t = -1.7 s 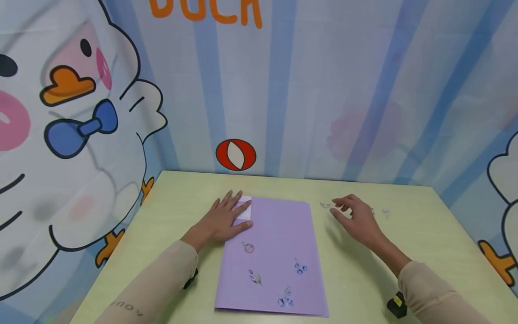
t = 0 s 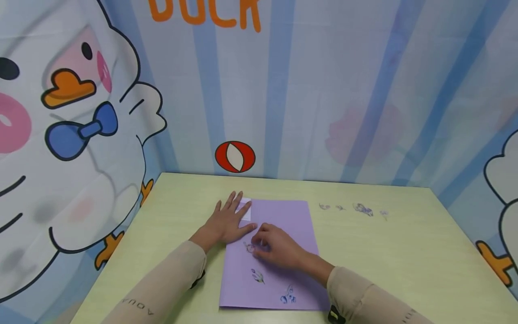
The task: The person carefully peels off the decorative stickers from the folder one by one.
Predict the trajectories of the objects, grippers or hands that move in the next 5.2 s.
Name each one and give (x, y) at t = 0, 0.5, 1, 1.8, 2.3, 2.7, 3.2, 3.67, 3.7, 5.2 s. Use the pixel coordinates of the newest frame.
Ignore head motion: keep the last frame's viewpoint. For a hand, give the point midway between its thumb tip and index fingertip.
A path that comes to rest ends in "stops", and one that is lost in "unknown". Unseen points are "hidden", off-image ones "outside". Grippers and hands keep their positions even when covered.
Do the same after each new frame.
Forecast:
round pink flower sticker: (250, 248) (250, 247) (249, 246) (255, 241) (279, 229) (307, 214) (323, 209) (328, 217) stops
right hand: (252, 240) (250, 241) (251, 240) (256, 237) (281, 223) (307, 210) (321, 206) (326, 211) (326, 211) (300, 239)

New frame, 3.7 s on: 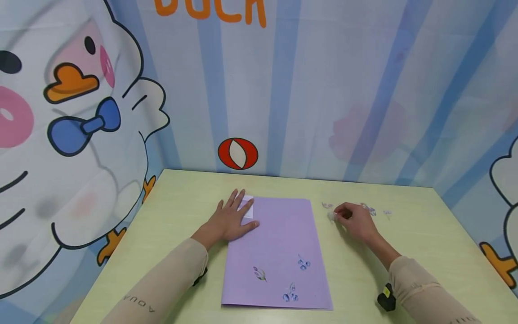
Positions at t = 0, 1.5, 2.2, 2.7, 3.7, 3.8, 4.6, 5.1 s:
right hand: (329, 210) (302, 238) (298, 252) stops

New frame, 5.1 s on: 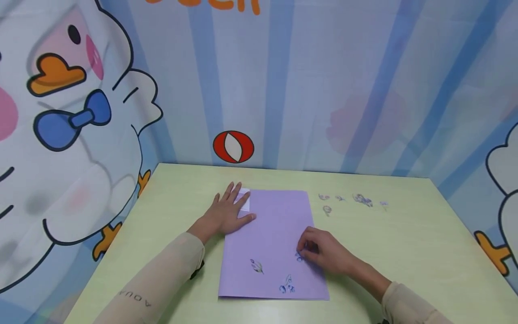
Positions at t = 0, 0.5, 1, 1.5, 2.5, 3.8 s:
small blue flower sticker: (299, 257) (300, 256) (315, 228) (341, 198) (343, 210) (342, 210)
right hand: (296, 245) (295, 246) (313, 223) (337, 195) (339, 207) (289, 261)

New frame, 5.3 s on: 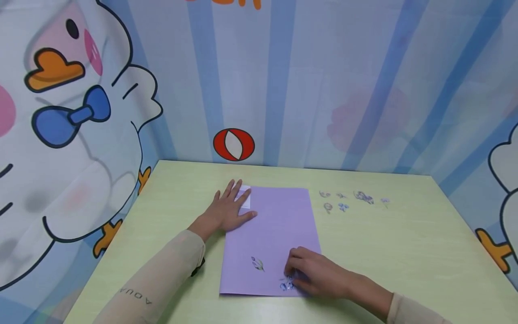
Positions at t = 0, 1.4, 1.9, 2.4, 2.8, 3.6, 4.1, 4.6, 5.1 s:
larger blue flower sticker: (287, 283) (297, 272) (329, 211) (359, 198) (361, 208) (364, 209) stops
right hand: (286, 270) (297, 256) (328, 207) (354, 196) (358, 205) (357, 209) (323, 212) (280, 227) (254, 250)

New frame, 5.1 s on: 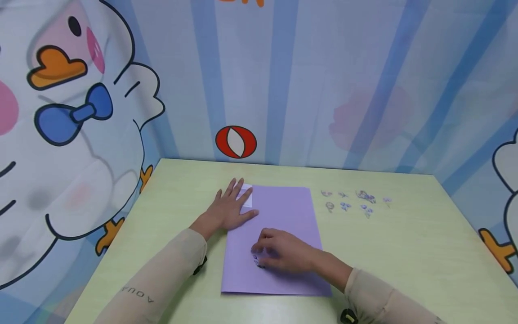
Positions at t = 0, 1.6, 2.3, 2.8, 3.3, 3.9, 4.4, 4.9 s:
purple tulip sticker: (258, 261) (283, 237) (352, 195) (386, 208) (387, 215) stops
right hand: (256, 249) (284, 227) (350, 193) (379, 203) (381, 212) (381, 208) (327, 217) (288, 255)

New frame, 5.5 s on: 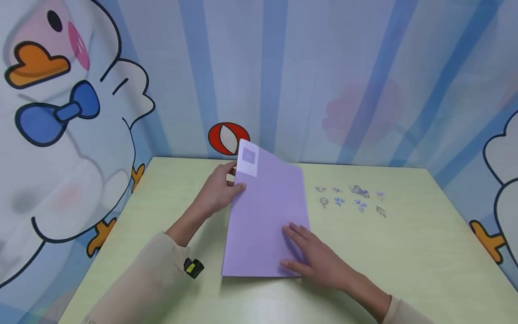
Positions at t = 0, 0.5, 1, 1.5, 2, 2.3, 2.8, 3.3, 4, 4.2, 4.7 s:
purple folder: (269, 216) (277, 188) (289, 185) (295, 188) (296, 176) (288, 176) (281, 202) (276, 219) (262, 229) stops
left hand: (244, 172) (260, 154) (283, 174) (295, 182) (313, 194) (292, 179) (245, 167) (243, 187) (240, 199) (239, 200) (267, 196)
right hand: (281, 237) (280, 214) (280, 212) (282, 211) (301, 210) (313, 196) (317, 196) (311, 205) (299, 215) (298, 216) (290, 247)

